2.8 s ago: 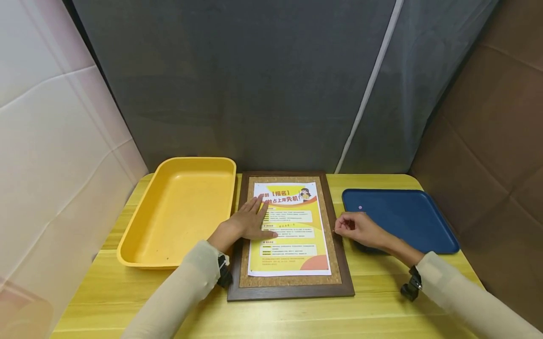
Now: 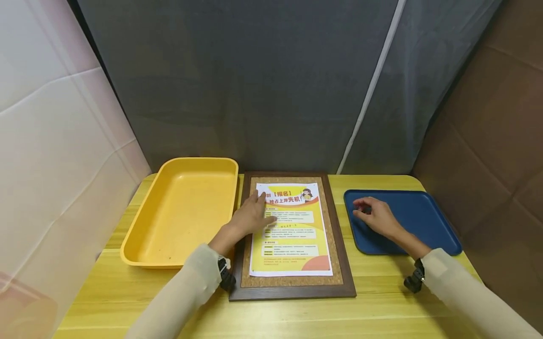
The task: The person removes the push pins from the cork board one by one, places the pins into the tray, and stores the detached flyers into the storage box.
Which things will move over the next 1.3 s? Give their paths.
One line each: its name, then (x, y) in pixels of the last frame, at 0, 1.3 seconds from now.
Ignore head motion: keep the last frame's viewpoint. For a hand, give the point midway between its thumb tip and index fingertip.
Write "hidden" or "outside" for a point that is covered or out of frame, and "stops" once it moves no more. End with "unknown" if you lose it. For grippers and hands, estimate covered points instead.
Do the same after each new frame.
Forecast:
right hand: (341, 207) (308, 207)

